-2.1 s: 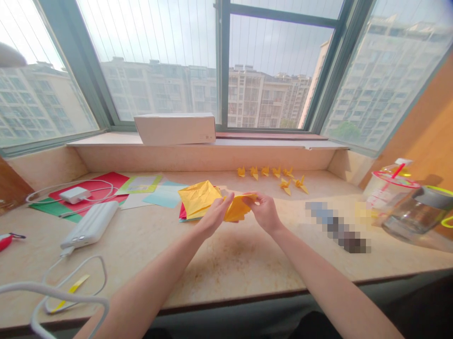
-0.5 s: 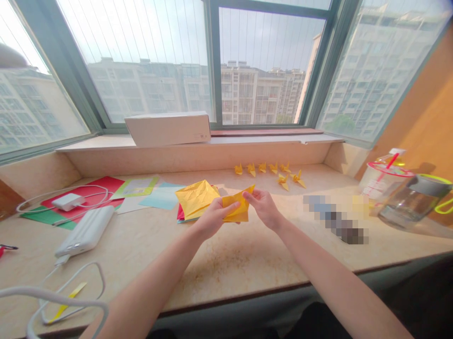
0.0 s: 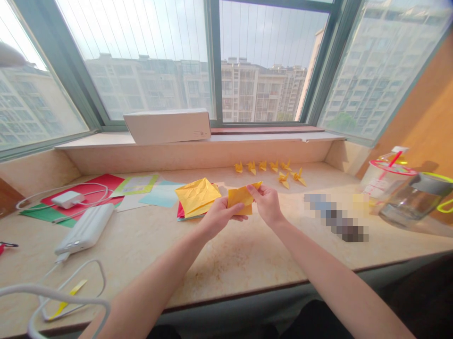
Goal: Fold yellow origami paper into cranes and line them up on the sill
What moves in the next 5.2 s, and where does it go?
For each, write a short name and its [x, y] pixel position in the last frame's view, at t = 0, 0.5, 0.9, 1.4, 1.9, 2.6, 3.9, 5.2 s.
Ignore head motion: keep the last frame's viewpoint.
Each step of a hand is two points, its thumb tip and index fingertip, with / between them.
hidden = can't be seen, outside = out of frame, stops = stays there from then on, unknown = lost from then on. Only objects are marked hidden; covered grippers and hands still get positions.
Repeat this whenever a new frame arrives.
yellow origami paper being folded: [241, 200] [242, 190] [230, 191] [235, 199] [235, 201] [233, 203] [234, 199] [236, 195]
left hand: [246, 205]/[246, 204] [233, 191]/[234, 197] [221, 185]/[233, 189] [238, 198]/[239, 199] [230, 189]/[238, 193] [231, 193]/[238, 194] [228, 189]/[239, 190] [237, 199]/[236, 184]
right hand: [248, 186]/[247, 192] [252, 186]/[249, 184] [237, 209]/[229, 201] [241, 196]/[240, 183] [242, 197]/[243, 195] [241, 202]/[239, 202] [246, 192]/[244, 197] [237, 206]/[229, 199]

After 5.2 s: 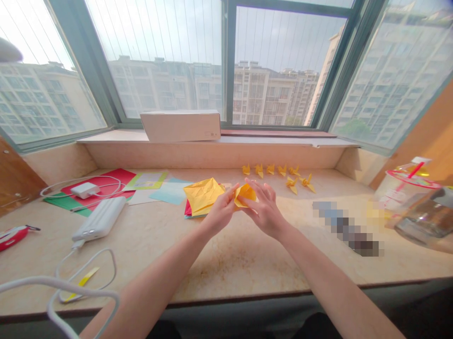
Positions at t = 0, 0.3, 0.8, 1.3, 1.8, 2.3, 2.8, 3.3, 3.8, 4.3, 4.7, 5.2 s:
yellow origami paper being folded: [244, 196] [246, 193] [245, 197] [246, 195] [247, 193] [242, 203] [241, 204] [241, 205] [241, 198] [248, 197] [249, 200] [250, 191]
left hand: [246, 200]/[245, 185] [242, 198]/[243, 182] [246, 196]/[248, 188] [250, 202]/[252, 190] [255, 206]/[251, 198] [243, 213]/[244, 208] [240, 214]/[239, 212] [239, 215]/[238, 214] [238, 207]/[237, 206] [253, 208]/[250, 207] [254, 211]/[253, 209] [237, 190]/[238, 193]
right hand: [244, 208]/[237, 200] [246, 207]/[238, 197] [253, 207]/[237, 201] [253, 195]/[260, 175] [255, 193]/[261, 175] [253, 205]/[251, 205] [253, 208]/[250, 205] [257, 203]/[253, 207] [261, 191]/[259, 190] [257, 191]/[249, 194] [260, 189]/[251, 190] [262, 186]/[262, 187]

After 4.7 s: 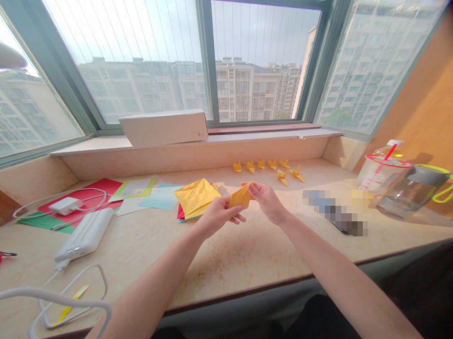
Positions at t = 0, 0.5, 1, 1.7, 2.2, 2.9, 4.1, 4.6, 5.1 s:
yellow origami paper being folded: [241, 197] [240, 188] [227, 192] [233, 198] stops
left hand: [246, 208]/[245, 205] [228, 188]/[230, 191] [233, 192]/[237, 192] [240, 196]/[245, 195] [239, 196]/[245, 196] [234, 192]/[239, 197] [239, 195]/[243, 192] [242, 198]/[247, 195] [239, 198]/[245, 196]
right hand: [249, 185]/[241, 187] [252, 182]/[252, 183] [240, 193]/[242, 194] [243, 195]/[243, 194] [243, 195]/[240, 194] [239, 204]/[231, 198] [242, 197]/[241, 193] [241, 197]/[239, 192] [241, 199]/[238, 198]

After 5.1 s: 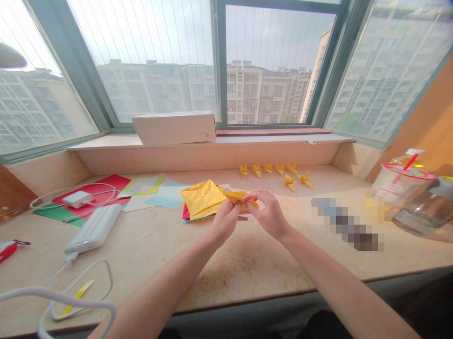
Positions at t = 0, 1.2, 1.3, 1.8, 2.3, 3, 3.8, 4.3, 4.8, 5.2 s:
yellow origami paper being folded: [239, 198] [243, 209] [244, 208] [243, 196] [246, 196] [243, 197] [247, 199] [246, 199] [241, 198] [242, 197]
left hand: [246, 201]/[252, 200] [246, 207]/[245, 203] [245, 207]/[246, 208] [240, 195]/[235, 190] [246, 199]/[246, 201] [247, 201]/[243, 198] [250, 201]/[245, 201] [248, 201]/[245, 204] [245, 201]/[243, 205] [243, 203]/[244, 208]
right hand: [248, 203]/[244, 202] [249, 204]/[242, 204] [248, 204]/[242, 205] [248, 199]/[250, 191] [249, 200]/[247, 196] [248, 200]/[246, 195] [250, 199]/[255, 192] [247, 199]/[247, 198] [246, 202]/[243, 199] [247, 206]/[240, 200]

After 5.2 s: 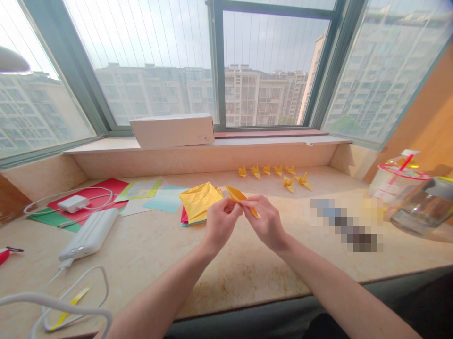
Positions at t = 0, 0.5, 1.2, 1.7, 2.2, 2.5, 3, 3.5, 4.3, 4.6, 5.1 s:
yellow origami paper being folded: [241, 200] [234, 192] [240, 198] [243, 198] [244, 201] [244, 198] [241, 199] [245, 192] [241, 194] [241, 194] [244, 197]
left hand: [241, 206]/[243, 211] [237, 197]/[237, 200] [243, 201]/[244, 203] [244, 203]/[239, 193] [244, 205]/[244, 204] [244, 204]/[242, 201] [243, 206]/[246, 196] [242, 203]/[242, 203] [241, 200]/[235, 197] [242, 200]/[236, 201] [246, 204]/[239, 204]
right hand: [246, 209]/[239, 203] [245, 210]/[235, 205] [247, 200]/[246, 196] [247, 199]/[248, 195] [251, 199]/[249, 202] [248, 201]/[251, 197] [244, 204]/[240, 197] [250, 204]/[241, 203] [244, 203]/[245, 197] [245, 202]/[245, 193] [247, 203]/[249, 196]

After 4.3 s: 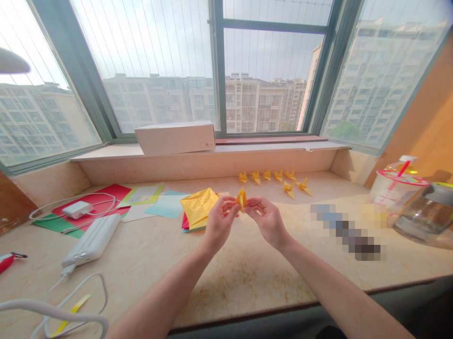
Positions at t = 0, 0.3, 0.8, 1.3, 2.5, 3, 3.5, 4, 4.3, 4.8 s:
yellow origami paper being folded: [241, 200] [242, 200] [245, 203] [247, 208] [244, 207] [241, 205] stops
left hand: [242, 205]/[236, 203] [243, 206]/[237, 207] [246, 210]/[240, 210] [249, 213]/[249, 217] [245, 212]/[247, 213] [246, 211]/[244, 209] [246, 212]/[244, 211] [246, 213]/[244, 212] [245, 209]/[244, 209] [244, 207]/[242, 208]
right hand: [245, 209]/[246, 203] [246, 208]/[246, 199] [248, 209]/[250, 202] [251, 213]/[253, 210] [252, 210]/[251, 209] [250, 212]/[246, 209] [250, 213]/[247, 211] [251, 210]/[247, 208] [249, 212]/[242, 205] [249, 211]/[243, 206]

